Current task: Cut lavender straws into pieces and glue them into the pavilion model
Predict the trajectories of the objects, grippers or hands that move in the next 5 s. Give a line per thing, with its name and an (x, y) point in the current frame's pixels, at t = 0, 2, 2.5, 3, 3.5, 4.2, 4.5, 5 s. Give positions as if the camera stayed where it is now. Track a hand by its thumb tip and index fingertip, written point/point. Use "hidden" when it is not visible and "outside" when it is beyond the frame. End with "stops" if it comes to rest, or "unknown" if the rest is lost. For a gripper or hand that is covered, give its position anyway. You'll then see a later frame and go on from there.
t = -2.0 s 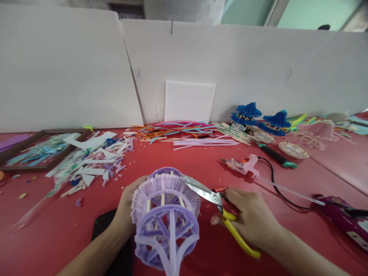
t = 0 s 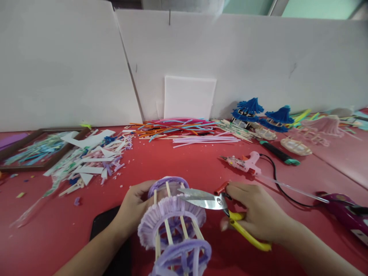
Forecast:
lavender pavilion model: (174, 226) (152, 171) (215, 167) (247, 145) (199, 170) (181, 189) stops
scissors with red and yellow handles: (223, 204) hidden hidden (251, 199) stops
left hand: (170, 195)/(172, 188) (161, 174)/(160, 167) (198, 189)/(203, 183) (219, 213)/(213, 186) (154, 156)/(153, 143) (189, 229)/(164, 159) (188, 223)/(167, 164) (172, 201)/(163, 167)

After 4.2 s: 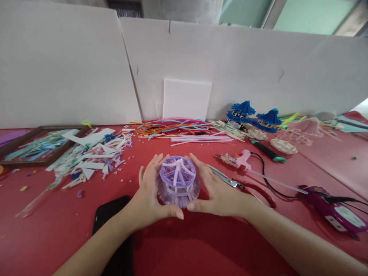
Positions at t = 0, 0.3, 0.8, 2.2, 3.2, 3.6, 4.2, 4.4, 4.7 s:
left hand: (185, 215)/(162, 154) (184, 210)/(166, 159) (169, 191)/(162, 161) (175, 197)/(165, 163) (173, 194)/(164, 163) (152, 181)/(157, 159) (178, 158)/(177, 156) (179, 158)/(177, 158) (178, 157)/(176, 160)
right hand: (188, 206)/(190, 156) (183, 208)/(187, 158) (191, 200)/(188, 165) (199, 197)/(196, 197) (208, 188)/(200, 187) (198, 207)/(187, 197) (192, 233)/(179, 227) (194, 228)/(181, 225) (197, 228)/(182, 222)

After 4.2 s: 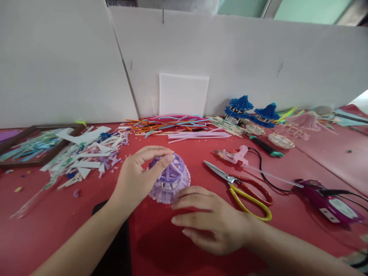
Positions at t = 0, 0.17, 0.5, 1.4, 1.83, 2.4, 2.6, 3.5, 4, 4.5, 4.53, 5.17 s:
lavender pavilion model: (170, 178) (170, 178) (170, 179) (167, 181) (168, 182) (170, 182) (169, 182) (168, 175) (165, 176) (164, 176) (164, 175) (143, 118)
left hand: (174, 156)/(172, 154) (174, 156)/(173, 156) (173, 155)/(172, 158) (158, 149)/(164, 147) (172, 162)/(174, 158) (173, 159)/(173, 163) (172, 158)/(173, 163) (160, 151)/(162, 141) (164, 153)/(164, 144) (166, 152)/(171, 152) (166, 152)/(171, 152) (146, 85)/(149, 87)
right hand: (188, 230)/(175, 225) (191, 225)/(177, 222) (193, 225)/(178, 220) (198, 214)/(184, 209) (197, 214)/(184, 209) (198, 214)/(185, 209) (198, 215)/(185, 208) (223, 179)/(218, 174) (238, 201)/(230, 189) stops

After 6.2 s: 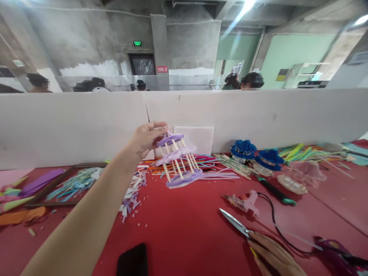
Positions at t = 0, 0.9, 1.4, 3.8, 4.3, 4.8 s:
lavender pavilion model: (178, 159) (175, 196) (164, 193) (177, 194) stops
bunch of lavender straws: (217, 175) (217, 175) (205, 176) (197, 211) (174, 251) (174, 267)
left hand: (169, 129)/(167, 126) (173, 182)/(172, 181) (160, 182)/(162, 181) (182, 197)/(178, 182) (194, 198)/(194, 206) (201, 213)/(197, 226)

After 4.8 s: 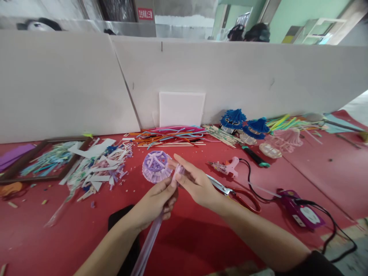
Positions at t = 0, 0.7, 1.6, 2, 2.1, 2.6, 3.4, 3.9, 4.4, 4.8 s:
bunch of lavender straws: (158, 221) (157, 220) (156, 228) (154, 232) (156, 229) (158, 217) (157, 213) (159, 217) (167, 217) (170, 219)
single pale pink straw: hidden hidden hidden hidden hidden hidden (188, 117) (197, 103) (188, 146) (175, 212)
left hand: (180, 180)/(177, 191) (176, 181)/(178, 191) (180, 188)/(179, 201) (182, 187)/(177, 200) (178, 184)/(176, 197) (172, 180)/(175, 183) (171, 176)/(173, 179) (172, 177)/(176, 177) (174, 172)/(177, 174) (174, 172)/(176, 170)
right hand: (176, 176)/(172, 154) (175, 174)/(169, 165) (173, 176)/(181, 189) (170, 181)/(182, 192) (185, 155)/(190, 165) unknown

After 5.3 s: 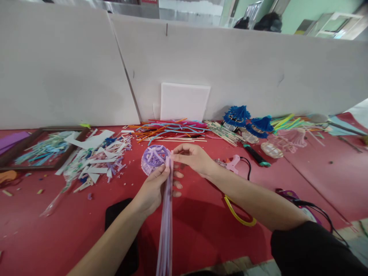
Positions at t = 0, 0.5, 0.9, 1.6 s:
bunch of lavender straws: (166, 217) (167, 214) (159, 208) (114, 210)
left hand: (173, 168)/(175, 168) (173, 168)/(172, 169) (165, 167)/(164, 173) (146, 171)/(131, 166)
right hand: (170, 158)/(172, 156) (166, 162)/(170, 166) (183, 106)/(178, 110) (205, 158)/(206, 160)

